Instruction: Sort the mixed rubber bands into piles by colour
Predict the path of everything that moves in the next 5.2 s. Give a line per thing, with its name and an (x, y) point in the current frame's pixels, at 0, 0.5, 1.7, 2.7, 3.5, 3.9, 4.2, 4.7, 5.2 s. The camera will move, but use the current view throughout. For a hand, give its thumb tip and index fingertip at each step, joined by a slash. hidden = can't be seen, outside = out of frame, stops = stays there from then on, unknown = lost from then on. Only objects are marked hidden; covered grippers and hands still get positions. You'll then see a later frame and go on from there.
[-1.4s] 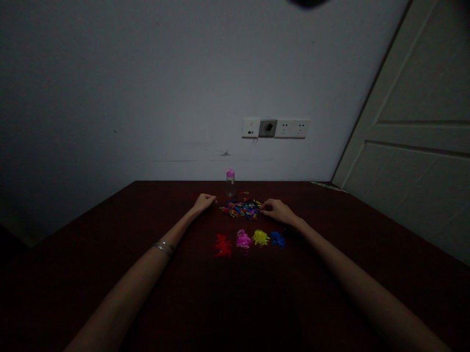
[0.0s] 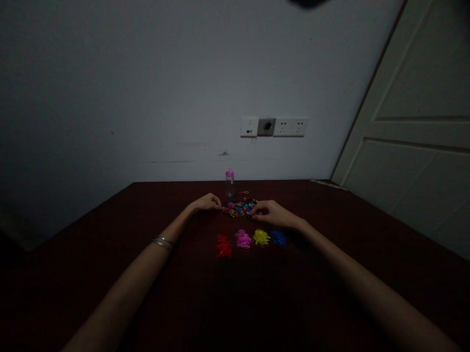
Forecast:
red rubber band: hidden hidden hidden hidden (262, 218) (262, 218) (262, 218) (261, 218) (235, 216)
left hand: (221, 209)/(221, 210) (242, 210)/(243, 210) (223, 196)/(223, 199) (224, 196)/(225, 200) (249, 212)/(251, 214) (250, 216)/(251, 218) (257, 220)/(258, 221) (259, 218)/(261, 219) (231, 216)/(233, 218)
right hand: (255, 218)/(251, 217) (269, 207)/(265, 207) (259, 220)/(251, 217) (263, 215)/(259, 211) (282, 218)/(279, 217) (290, 220)/(284, 220) (279, 210)/(278, 211) stops

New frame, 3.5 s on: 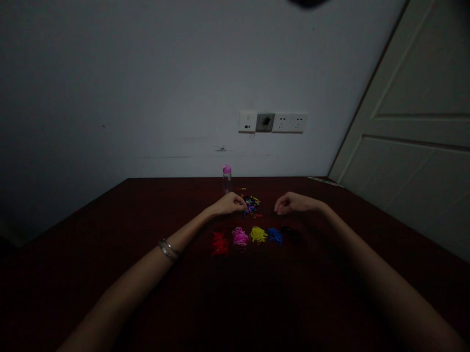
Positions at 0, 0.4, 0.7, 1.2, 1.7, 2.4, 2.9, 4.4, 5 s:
red rubber band: (259, 215) (259, 215) (259, 215) (258, 215) (231, 213) (215, 229) (215, 229) hidden hidden
left hand: (245, 209)/(248, 211) (247, 213)/(247, 214) (254, 217)/(255, 218) (256, 215)/(258, 216) (227, 213)/(230, 215) (221, 198)/(221, 201) (217, 190)/(219, 196) (244, 215)/(245, 215) (236, 210)/(241, 212)
right hand: (279, 215)/(275, 214) (286, 217)/(281, 216) (276, 207)/(275, 208) (279, 206)/(276, 208) (278, 206)/(276, 208) (260, 212)/(258, 211) (257, 214)/(252, 211) (263, 210)/(260, 209) (264, 209)/(261, 208)

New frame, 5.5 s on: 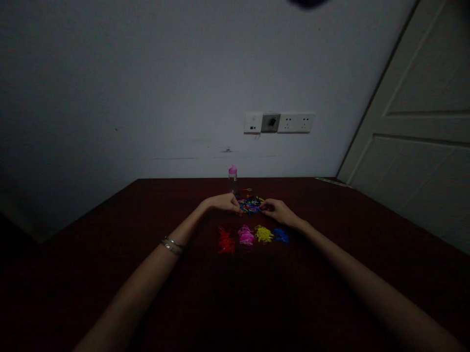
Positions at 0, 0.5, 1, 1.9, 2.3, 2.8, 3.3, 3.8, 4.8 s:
blue rubber band: hidden (261, 208) (272, 214) hidden hidden hidden hidden hidden hidden
pink rubber band: hidden hidden hidden (228, 206) (227, 203) (239, 220) hidden hidden hidden
left hand: (239, 212)/(240, 212) (234, 198)/(232, 204) (228, 192)/(228, 197) (226, 206)/(228, 205) (223, 203)/(225, 203) (236, 219)/(238, 219) (246, 213)/(243, 218) (221, 188)/(222, 196) (221, 189)/(223, 197)
right hand: (264, 212)/(260, 209) (264, 211)/(260, 207) (278, 216)/(271, 213) (279, 209)/(277, 208) (281, 209)/(278, 209) (279, 210)/(277, 211) (278, 211)/(276, 212) (269, 207)/(264, 205) (265, 208)/(265, 208)

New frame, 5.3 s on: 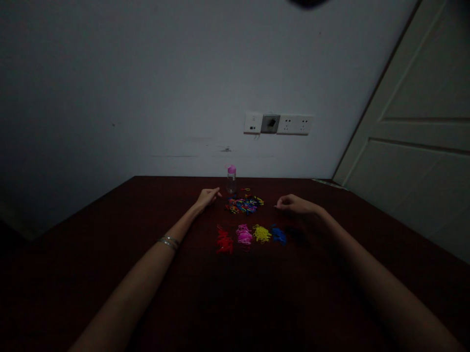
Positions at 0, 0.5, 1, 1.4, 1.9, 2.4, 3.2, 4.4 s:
pink rubber band: (276, 207) (275, 215) (275, 215) (275, 215) (273, 215) (247, 213) hidden hidden
left hand: (219, 188)/(221, 196) (220, 188)/(221, 196) (220, 189)/(221, 197) (221, 191)/(221, 199) (222, 192)/(221, 199) (225, 201)/(228, 200) (221, 207)/(224, 208) (221, 186)/(219, 191)
right hand: (276, 207)/(279, 210) (285, 216)/(286, 217) (291, 217)/(288, 218) (284, 216)/(276, 215) (279, 217)/(273, 215) (255, 213)/(247, 213) (267, 211)/(260, 209) (256, 212)/(254, 209)

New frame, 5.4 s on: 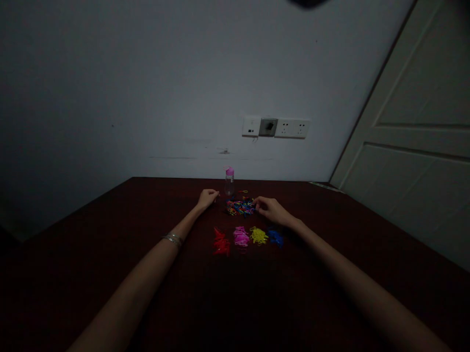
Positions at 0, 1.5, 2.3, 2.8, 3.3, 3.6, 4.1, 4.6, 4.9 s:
left hand: (219, 192)/(220, 197) (255, 216)/(259, 212) (243, 218)/(245, 220) (240, 208)/(242, 210) (217, 191)/(219, 194) stops
right hand: (259, 210)/(253, 206) (275, 210)/(273, 211) (274, 210)/(273, 211) (275, 210)/(273, 211) (273, 210)/(272, 210) (272, 204)/(271, 205) (261, 205)/(255, 200) (263, 204)/(257, 199) (265, 202)/(260, 197)

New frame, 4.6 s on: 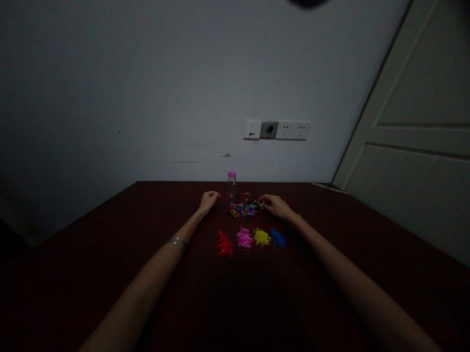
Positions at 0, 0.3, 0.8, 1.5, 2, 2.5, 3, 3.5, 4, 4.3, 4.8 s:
yellow rubber band: (260, 203) (263, 202) (258, 209) (256, 226) stops
blue rubber band: hidden hidden hidden hidden hidden (245, 212) (271, 226) (284, 231) hidden hidden hidden
left hand: (219, 194)/(221, 197) (219, 193)/(221, 197) (220, 193)/(222, 198) (225, 204)/(225, 206) (226, 215)/(226, 214) (242, 212)/(243, 213) (269, 224)/(270, 225) (285, 227)/(287, 227) (246, 194)/(245, 195) (224, 192)/(223, 194) (226, 194)/(226, 197)
right hand: (266, 206)/(259, 201) (268, 204)/(263, 198) (265, 210)/(258, 207) (272, 201)/(272, 205) (275, 203)/(275, 207) (276, 204)/(275, 208) (276, 205)/(275, 208) (277, 205)/(275, 208) (276, 206)/(274, 208) (272, 207)/(270, 206) (266, 208)/(263, 205)

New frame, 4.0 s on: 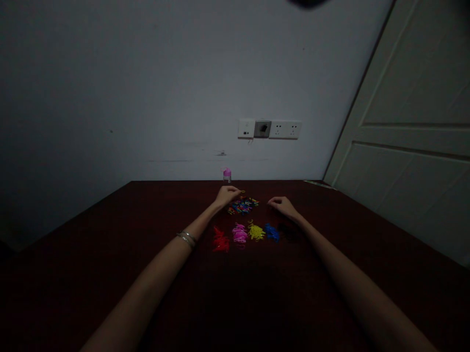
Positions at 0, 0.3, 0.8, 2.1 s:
left hand: (240, 192)/(240, 193) (219, 191)/(219, 193) (221, 192)/(221, 195) (222, 194)/(222, 196)
right hand: (270, 203)/(268, 205) (266, 205)/(264, 204) (261, 205)/(257, 202) (263, 203)/(262, 204)

